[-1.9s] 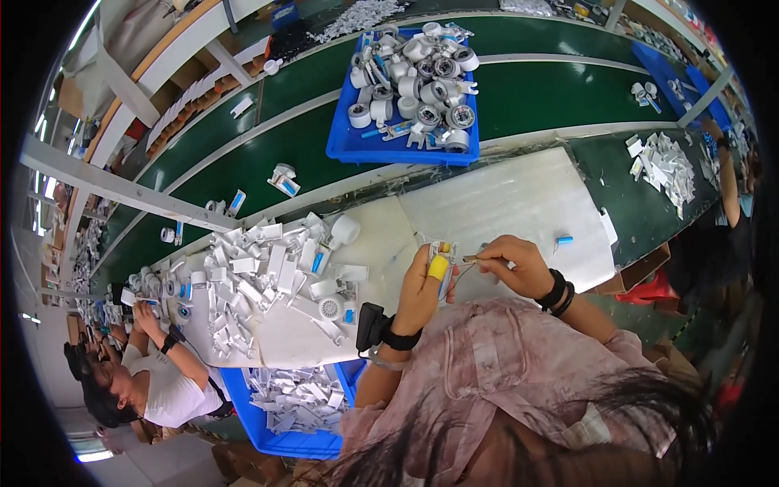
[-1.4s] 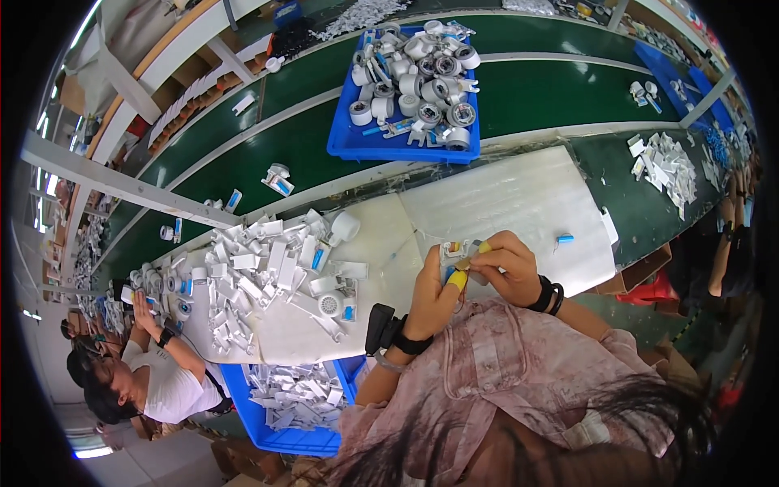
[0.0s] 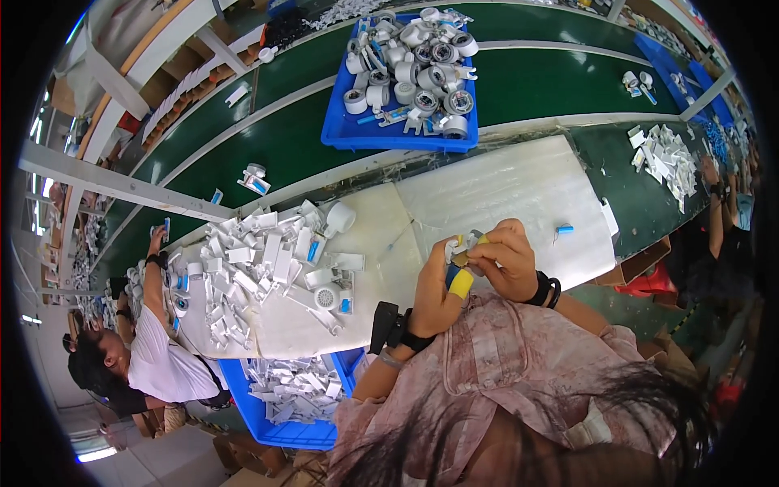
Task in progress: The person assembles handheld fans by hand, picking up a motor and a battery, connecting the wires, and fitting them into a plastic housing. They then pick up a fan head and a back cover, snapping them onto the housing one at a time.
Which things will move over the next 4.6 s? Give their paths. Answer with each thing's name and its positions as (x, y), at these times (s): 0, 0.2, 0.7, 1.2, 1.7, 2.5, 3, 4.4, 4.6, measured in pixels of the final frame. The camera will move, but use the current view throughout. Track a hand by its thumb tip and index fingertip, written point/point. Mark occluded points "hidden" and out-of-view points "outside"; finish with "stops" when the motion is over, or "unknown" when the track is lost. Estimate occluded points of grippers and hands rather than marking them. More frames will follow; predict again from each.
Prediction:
white handheld fan assembly with blue battery: (459, 256) (460, 255) (458, 255) (454, 249) (462, 236) (456, 249) (446, 253) (398, 251) (347, 278)
left hand: (461, 273)/(458, 242) (465, 271)/(458, 241) (454, 261)/(456, 243) (436, 244)/(450, 232) (429, 244)/(444, 228) (431, 258)/(459, 259) (413, 227)/(452, 229) (383, 237)/(390, 227) (325, 271)/(336, 257)
right hand: (472, 261)/(474, 252) (472, 261)/(473, 253) (470, 261)/(469, 252) (475, 273)/(466, 227) (494, 249)/(485, 191) (475, 246)/(445, 211) (439, 239)/(441, 215) (420, 289)/(408, 246) (391, 255)/(379, 229)

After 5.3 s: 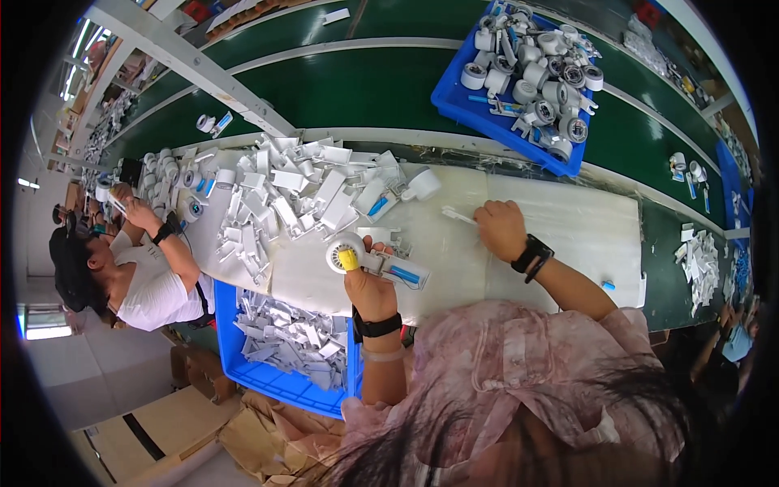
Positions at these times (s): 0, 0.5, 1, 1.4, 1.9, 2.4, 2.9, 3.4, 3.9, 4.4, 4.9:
white handheld fan assembly with blue battery: (375, 262) (407, 251) (431, 237) (445, 233) (452, 235) (450, 243) (446, 248) (457, 253) (457, 252) (435, 245) (438, 248)
white plastic back cover: (460, 215) (499, 246) (485, 260) (473, 251) (470, 248) (478, 259) (482, 270) (487, 274) (486, 269) (470, 269) (473, 267)
left hand: (345, 254)/(357, 239) (379, 237)/(393, 226) (406, 223)/(412, 213) (429, 219)/(430, 208) (447, 224)/(444, 212) (459, 247)/(452, 217) (440, 246)/(439, 214) (440, 252)/(450, 220) (452, 254)/(452, 220) (434, 245)/(426, 212) (437, 247)/(429, 215)
right hand: (480, 227)/(478, 222) (504, 261)/(507, 241) (484, 276)/(493, 244) (474, 271)/(483, 239) (473, 270)/(483, 235) (475, 278)/(487, 237) (480, 294)/(486, 243) (481, 288)/(483, 256) (482, 277)/(491, 248) (482, 299)/(484, 250) (483, 294)/(481, 256)

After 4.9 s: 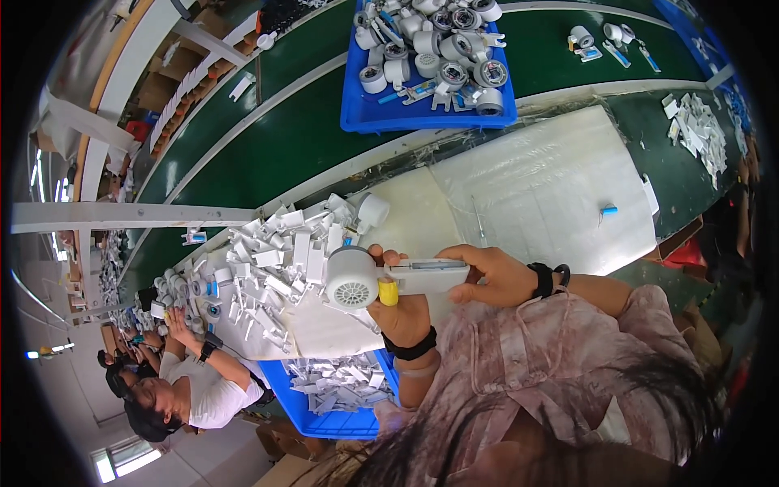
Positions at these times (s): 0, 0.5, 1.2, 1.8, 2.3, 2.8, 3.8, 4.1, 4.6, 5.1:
white handheld fan assembly with blue battery: (386, 279) (388, 282) (390, 278) (393, 267) (395, 252) (397, 267) (412, 255) (369, 187) (297, 142) (283, 144)
white plastic back cover: (428, 280) (432, 284) (430, 285) (431, 272) (432, 259) (434, 276) (451, 268) (399, 205) (298, 155) (284, 161)
white fan head wired to battery housing: (584, 44) (584, 44) (584, 44) (584, 44) (584, 44) (584, 44) (584, 44) (584, 44) (528, 18) (537, 49)
left hand: (380, 282)/(363, 255) (381, 287)/(366, 259) (370, 288)/(359, 251) (378, 273)/(367, 246) (404, 241)/(392, 222) (413, 243)/(400, 227) (429, 238)/(424, 217) (387, 195)/(377, 182) (298, 161)/(278, 158) (357, 191)/(352, 177)
right hand: (454, 299)/(439, 261) (455, 295)/(441, 277) (455, 303)/(441, 278) (446, 283)/(445, 279) (456, 250)/(443, 263) (459, 258)/(448, 270) (466, 266)/(460, 259) (478, 247)/(469, 242) (535, 75)/(528, 68) (529, 74)/(528, 72)

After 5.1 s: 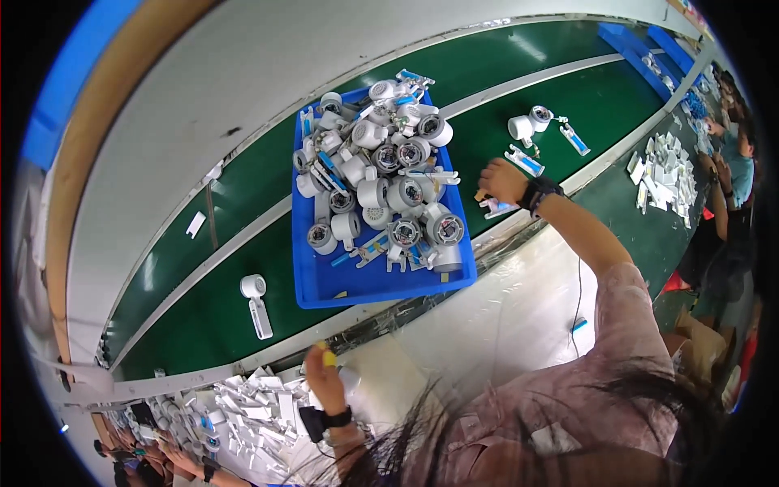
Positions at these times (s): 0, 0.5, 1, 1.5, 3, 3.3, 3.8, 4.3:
white fan head wired to battery housing: (497, 200) (529, 466) outside (604, 472) (611, 451) (613, 452) (596, 439) (541, 419)
left hand: (328, 357)/(320, 346) (483, 373)/(468, 343) (474, 422)/(479, 403) (504, 392)/(502, 378) (534, 396)/(532, 377) (544, 396)/(540, 378) (538, 391)/(532, 380) (486, 387)/(493, 380)
right hand: (486, 192)/(485, 189) (491, 357)/(488, 362) (523, 407)/(508, 413) (537, 377)/(538, 371) (550, 387)/(555, 386) (551, 383)/(556, 383) (546, 383)/(551, 381) (526, 378)/(527, 376)

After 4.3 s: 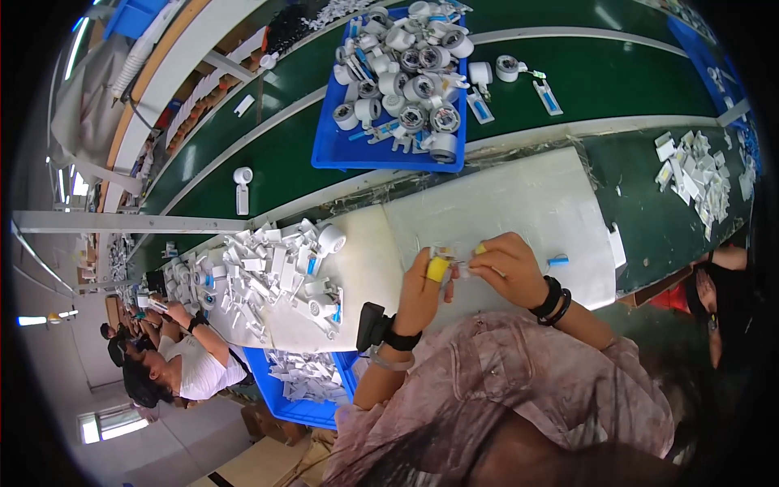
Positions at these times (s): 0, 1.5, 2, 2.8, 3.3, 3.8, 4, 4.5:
white fan head wired to battery housing: (450, 264) (261, 172) stops
white fan head wired to battery housing: (480, 91) (483, 224) (477, 287) (476, 282) (479, 295) stops
left hand: (439, 261)/(449, 260) (452, 221)/(463, 221) (482, 251)/(494, 268) (468, 274)/(476, 249) (476, 294)/(479, 258) (478, 299)/(483, 262) (479, 300)/(484, 264) (482, 287)/(484, 259)
right hand: (479, 269)/(478, 263) (494, 244)/(500, 227) (498, 303)/(497, 288) (507, 266)/(509, 257) (494, 286)/(496, 281) stops

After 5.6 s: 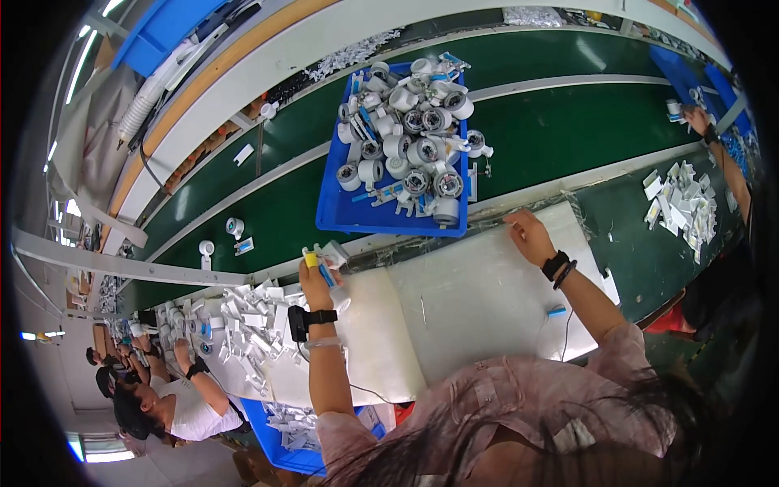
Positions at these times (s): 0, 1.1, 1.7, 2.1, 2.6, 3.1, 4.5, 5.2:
white fan head wired to battery housing: (329, 268) (291, 256) stops
white fan head wired to battery housing: (475, 158) (502, 301) (490, 334) (473, 324) (482, 334) stops
left hand: (310, 257)/(320, 255) (498, 321)/(492, 277) (489, 345)/(489, 320) (472, 327)/(477, 314) (483, 350)/(485, 323) (484, 349)/(487, 323) (491, 345)/(492, 329) (485, 343)/(486, 329)
right hand: (512, 231)/(507, 222) (508, 292)/(505, 298) (513, 347)/(502, 337) (506, 321)/(507, 314) (501, 340)/(501, 337) (501, 338)/(502, 335) (499, 343)/(501, 337) (495, 345)/(494, 340)

